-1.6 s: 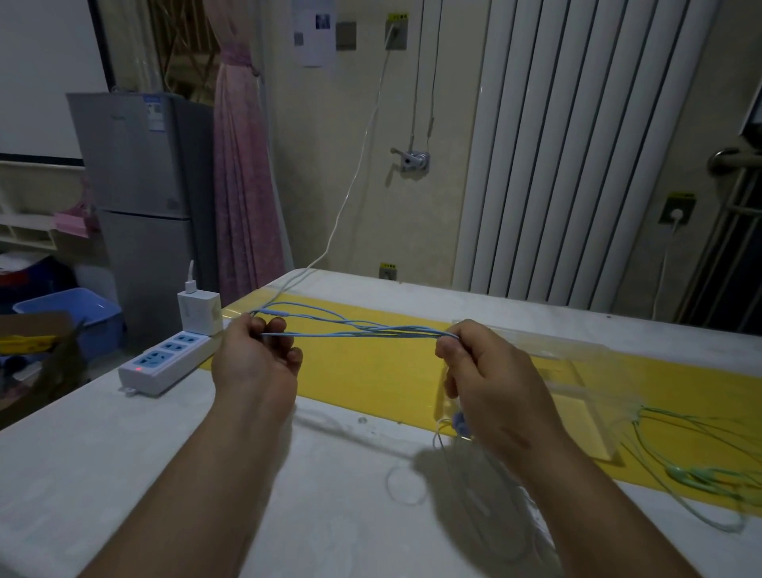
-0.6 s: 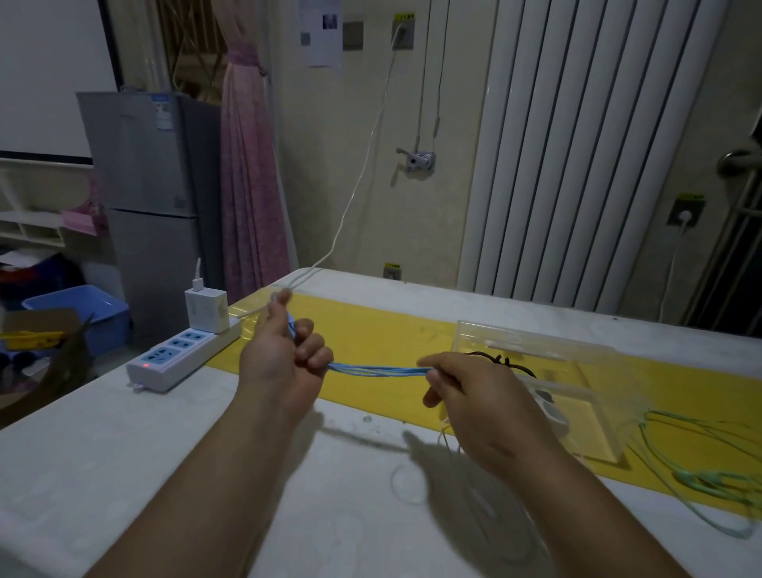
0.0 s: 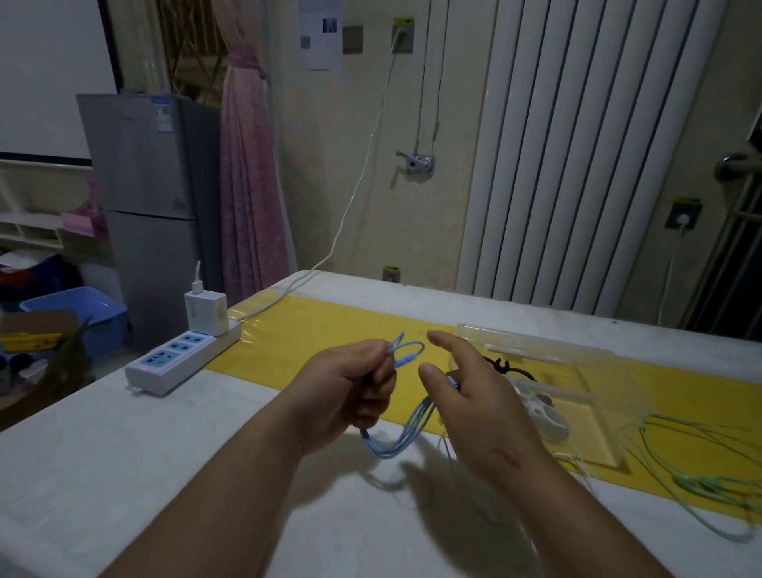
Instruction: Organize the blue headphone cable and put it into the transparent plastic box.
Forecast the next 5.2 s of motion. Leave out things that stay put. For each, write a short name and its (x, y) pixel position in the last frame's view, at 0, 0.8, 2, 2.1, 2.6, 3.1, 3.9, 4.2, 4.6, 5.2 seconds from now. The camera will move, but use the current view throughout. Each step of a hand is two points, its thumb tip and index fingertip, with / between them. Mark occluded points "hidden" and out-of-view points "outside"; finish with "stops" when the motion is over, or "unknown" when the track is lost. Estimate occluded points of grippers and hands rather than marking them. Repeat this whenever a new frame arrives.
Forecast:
blue earphone cable: (399, 441) (420, 390) (381, 396) (382, 408) (427, 458) (512, 489) (529, 509) (523, 501) (535, 508) (530, 534)
left hand: (390, 351)/(374, 375) (391, 361)/(395, 330) (360, 365)/(373, 363) (360, 371)/(373, 372) (413, 421)/(418, 413) (469, 445)/(472, 443) (485, 443)/(495, 443) (484, 441)/(488, 439) (468, 436)/(481, 442) (492, 461)/(497, 448)
right hand: (423, 360)/(421, 325) (462, 355)/(463, 359) (384, 414)/(412, 449) (385, 428)/(406, 457) (445, 476)/(439, 460) (521, 497)/(508, 476) (528, 478)/(534, 492) (516, 484)/(511, 474) (540, 450)/(534, 452) (533, 481)/(521, 476)

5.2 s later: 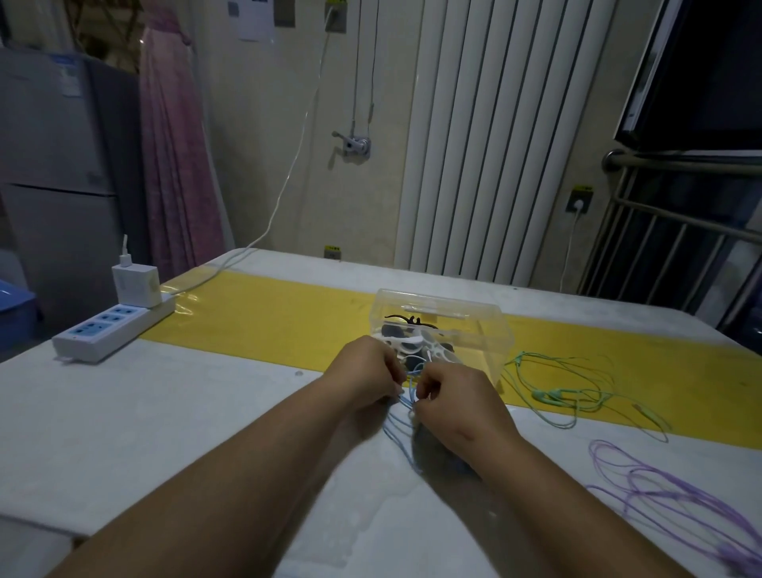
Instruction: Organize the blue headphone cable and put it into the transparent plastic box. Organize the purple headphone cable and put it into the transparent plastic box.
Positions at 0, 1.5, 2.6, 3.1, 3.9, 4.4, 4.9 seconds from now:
blue earphone cable: (402, 415) (433, 433) (404, 365) stops
purple earphone cable: (669, 503) (669, 503) (669, 503) (672, 481) (523, 326) (338, 309) (317, 341)
left hand: (400, 391)/(404, 382) (440, 356)/(434, 365) (636, 527)/(633, 424) (620, 473)/(612, 456) (491, 316)/(485, 332) (329, 292)/(343, 274) (297, 335)/(307, 322)
right hand: (426, 399)/(416, 396) (461, 362)/(458, 366) (661, 553)/(686, 507) (664, 469)/(658, 473) (527, 339)/(516, 359) (341, 334)/(328, 349) (312, 357)/(313, 339)

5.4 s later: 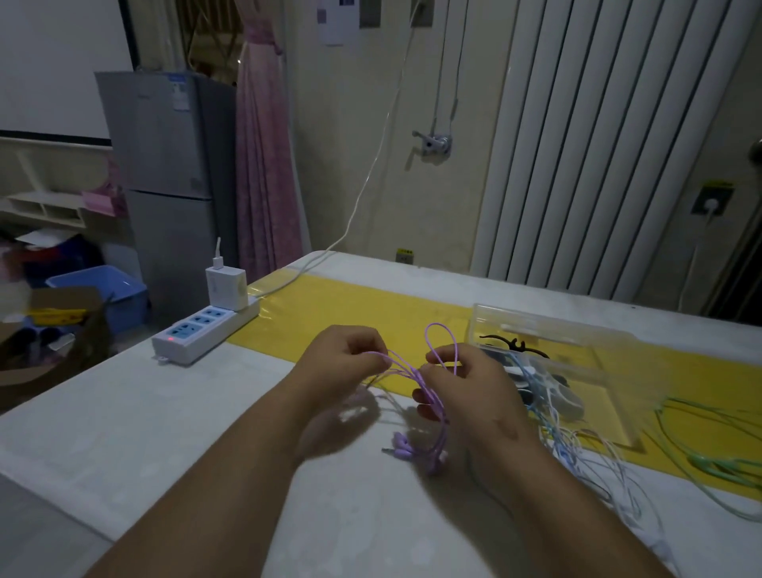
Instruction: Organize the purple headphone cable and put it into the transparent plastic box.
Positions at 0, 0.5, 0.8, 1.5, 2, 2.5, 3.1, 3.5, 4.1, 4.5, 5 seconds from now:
purple earphone cable: (423, 393) (414, 375) (413, 434) (412, 429) (418, 429) (395, 419) (410, 427) (407, 410) (397, 410) (401, 413) (416, 421)
left hand: (386, 361)/(383, 371) (327, 327)/(335, 322) (365, 363)/(393, 350) (377, 348)/(387, 344) (394, 343)/(390, 346) (344, 315)/(352, 316) (376, 349)/(385, 367) (364, 303)/(382, 318) (334, 293)/(353, 300) (340, 320)/(335, 311) (410, 383)/(423, 387)
right hand: (423, 371)/(423, 363) (428, 342)/(431, 364) (432, 376)/(424, 363) (441, 367)/(431, 355) (447, 361)/(437, 352) (451, 366)/(434, 361) (510, 318)/(492, 325) (472, 328)/(458, 336) (452, 341)/(437, 352) (459, 339)/(456, 333) (466, 347)/(440, 321)

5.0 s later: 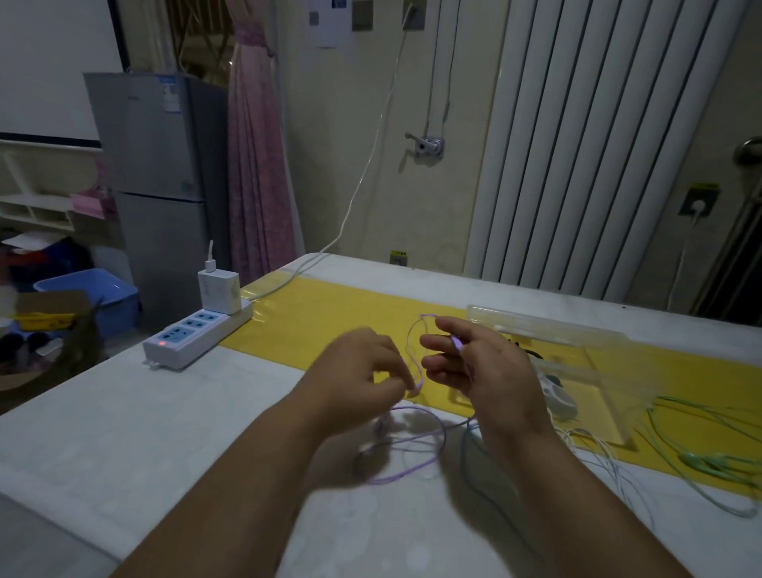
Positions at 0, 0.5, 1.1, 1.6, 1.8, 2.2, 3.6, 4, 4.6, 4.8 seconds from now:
purple earphone cable: (411, 423) (384, 388) (378, 387) (363, 369) (360, 373) (375, 384) (366, 405) (387, 406) (399, 374) (389, 364)
left hand: (404, 385)/(418, 388) (321, 334)/(322, 341) (382, 321)/(399, 351) (294, 281)/(307, 313) (305, 308)/(304, 316) (340, 312)/(357, 319) (369, 322)/(378, 314) (368, 316)/(374, 310) (268, 291)/(292, 295) (251, 293)/(275, 296)
right hand: (460, 349)/(434, 323) (446, 340)/(430, 328) (422, 343)/(424, 366) (458, 358)/(465, 371) (451, 323)/(459, 349) (448, 323)/(441, 351) (414, 360)/(411, 383) (400, 366)/(401, 361) (429, 368)/(436, 391) (431, 354)/(436, 379)

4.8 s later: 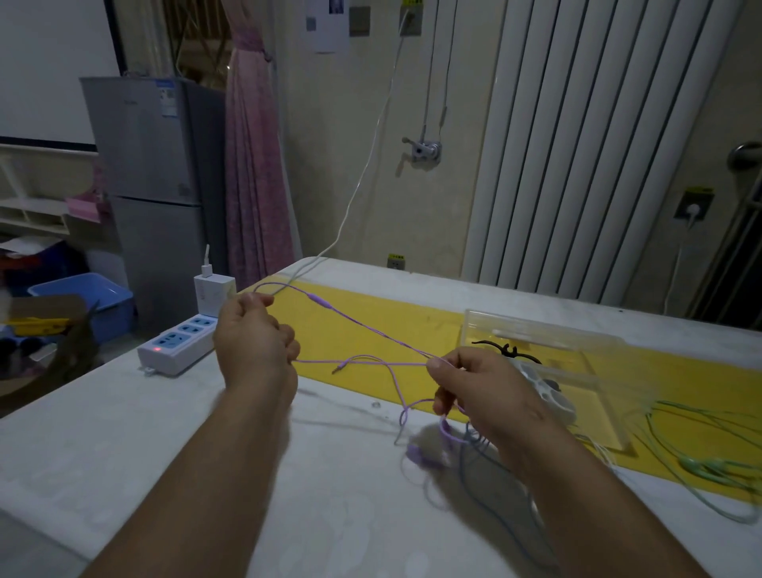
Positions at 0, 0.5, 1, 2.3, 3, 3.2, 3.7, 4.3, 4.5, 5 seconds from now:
purple earphone cable: (387, 369) (394, 375) (417, 393) (377, 383) (406, 375) (387, 377) (378, 379) (407, 367) (409, 344) (401, 318)
left hand: (247, 299)/(271, 301) (302, 308)/(270, 300) (403, 357)/(410, 352) (278, 315)/(286, 307) (398, 333)/(393, 347) (334, 294)/(335, 308) (320, 317)/(322, 317) (404, 374)/(420, 355) (380, 332)/(385, 345) (366, 314)/(363, 333)
right hand: (429, 360)/(435, 385) (420, 363)/(419, 378) (414, 361)/(413, 375) (434, 380)/(426, 388) (433, 365)/(429, 375) (431, 358)/(427, 369) (432, 337)/(426, 361) (423, 345)/(414, 372) (426, 350)/(431, 368) (433, 337)/(434, 361)

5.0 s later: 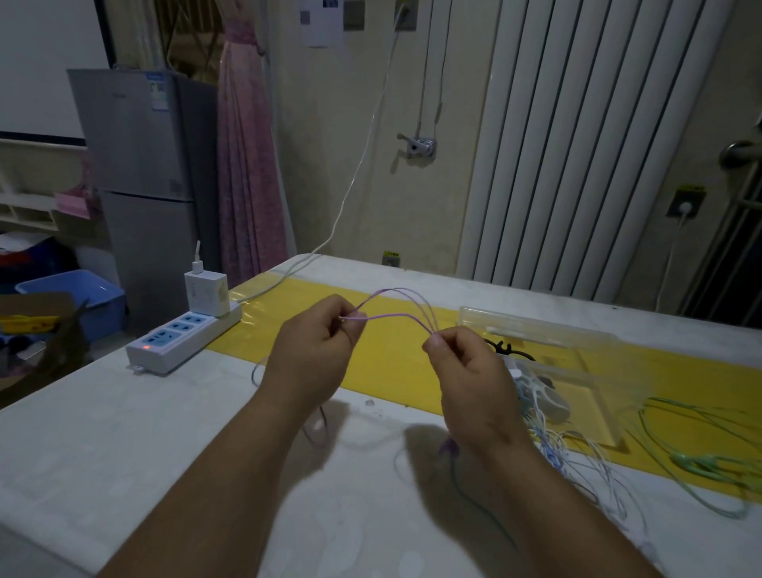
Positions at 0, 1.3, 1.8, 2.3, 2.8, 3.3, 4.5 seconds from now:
purple earphone cable: (395, 316) (376, 347) (391, 353) (384, 355) (373, 352) (370, 359) (371, 369)
left hand: (360, 312)/(357, 330) (345, 306)/(353, 310) (340, 317)/(343, 317) (311, 324)/(319, 331) (283, 276)/(315, 265) (269, 282)/(278, 304) (289, 283)/(310, 287)
right hand: (428, 335)/(428, 359) (401, 370)/(398, 381) (464, 345)/(447, 361) (454, 344)/(451, 346) (434, 327)/(416, 359) (428, 346)/(464, 388) (410, 350)/(417, 402)

